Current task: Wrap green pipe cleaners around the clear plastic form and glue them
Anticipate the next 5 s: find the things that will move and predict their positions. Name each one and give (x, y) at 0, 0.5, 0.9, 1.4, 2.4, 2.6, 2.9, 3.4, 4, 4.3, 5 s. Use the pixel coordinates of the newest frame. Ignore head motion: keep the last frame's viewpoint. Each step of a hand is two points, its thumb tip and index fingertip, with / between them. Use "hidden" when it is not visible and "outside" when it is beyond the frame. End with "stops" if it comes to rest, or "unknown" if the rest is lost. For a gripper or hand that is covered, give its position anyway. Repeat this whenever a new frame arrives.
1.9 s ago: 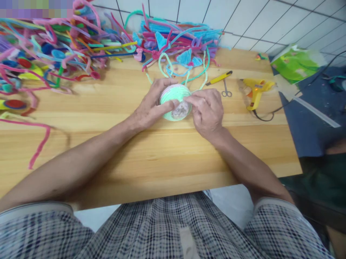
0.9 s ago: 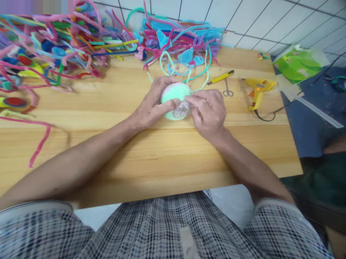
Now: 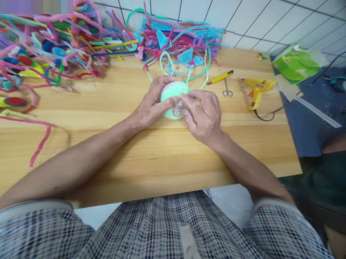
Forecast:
right hand: (184, 112)/(177, 95) (174, 120)/(178, 97) (173, 120)/(177, 96) (173, 118)/(178, 94) (174, 119)/(179, 93) (174, 119)/(178, 94) (174, 119)/(179, 93) (178, 118)/(183, 93) stops

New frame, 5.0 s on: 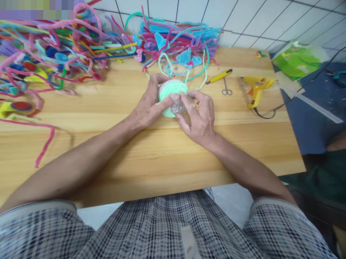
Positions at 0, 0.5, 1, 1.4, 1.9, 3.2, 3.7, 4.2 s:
left hand: (173, 97)/(171, 84) (174, 96)/(171, 79) (172, 98)/(170, 79) (169, 98)/(170, 80) (169, 102)/(172, 79) (171, 101)/(173, 80) (173, 102)/(174, 81) (174, 104)/(172, 82)
right hand: (177, 116)/(177, 93) (178, 115)/(182, 90) (180, 113)/(182, 89) (179, 113)/(183, 88) (179, 114)/(179, 90) (179, 114)/(179, 91) (180, 115)/(183, 91) (181, 119)/(182, 95)

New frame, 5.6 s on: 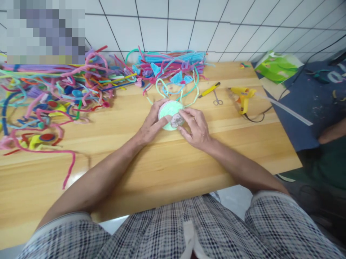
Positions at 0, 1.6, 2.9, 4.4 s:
yellow hot glue gun: (243, 96) hidden (199, 124) (201, 123)

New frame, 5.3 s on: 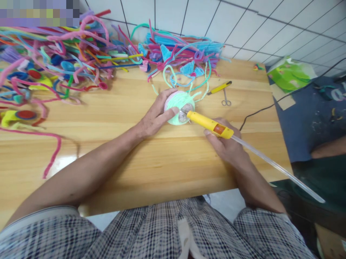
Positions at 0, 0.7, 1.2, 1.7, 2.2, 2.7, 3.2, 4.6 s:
yellow hot glue gun: (211, 125) (209, 125) (222, 118) (257, 101) stops
left hand: (177, 111)/(179, 91) (177, 111)/(179, 91) (177, 112)/(178, 92) (176, 112)/(177, 92) (178, 113)/(178, 91) (178, 113)/(179, 92) (179, 115)/(180, 92) (181, 117)/(177, 95)
right hand: (206, 131)/(203, 126) (206, 131)/(203, 126) (212, 125)/(212, 123) (248, 104)/(247, 104) (223, 126)/(222, 115) (192, 117)/(184, 107) (189, 119)/(183, 107) (177, 126)/(180, 109)

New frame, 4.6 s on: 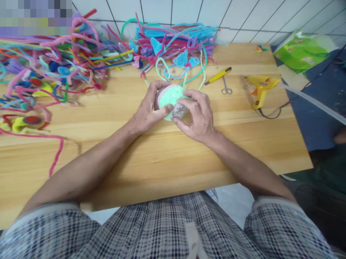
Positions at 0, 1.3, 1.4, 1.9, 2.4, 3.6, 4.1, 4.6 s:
left hand: (174, 109)/(170, 87) (170, 105)/(168, 87) (170, 105)/(168, 88) (169, 109)/(168, 88) (167, 107)/(163, 85) (168, 105)/(164, 85) stops
right hand: (173, 120)/(174, 101) (171, 118)/(172, 101) (172, 118)/(173, 102) (171, 121)/(178, 99) (172, 117)/(176, 97) (175, 114)/(180, 94) stops

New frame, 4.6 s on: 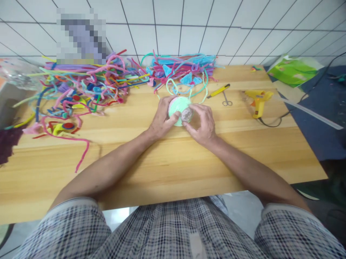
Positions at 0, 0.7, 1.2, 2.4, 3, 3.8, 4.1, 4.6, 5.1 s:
right hand: (182, 123)/(188, 106) (181, 124)/(185, 107) (180, 125)/(183, 107) (180, 126)/(181, 108) (181, 125)/(182, 108) (181, 126)/(181, 106) (181, 126)/(179, 109) (181, 125)/(180, 108) (182, 125)/(182, 107)

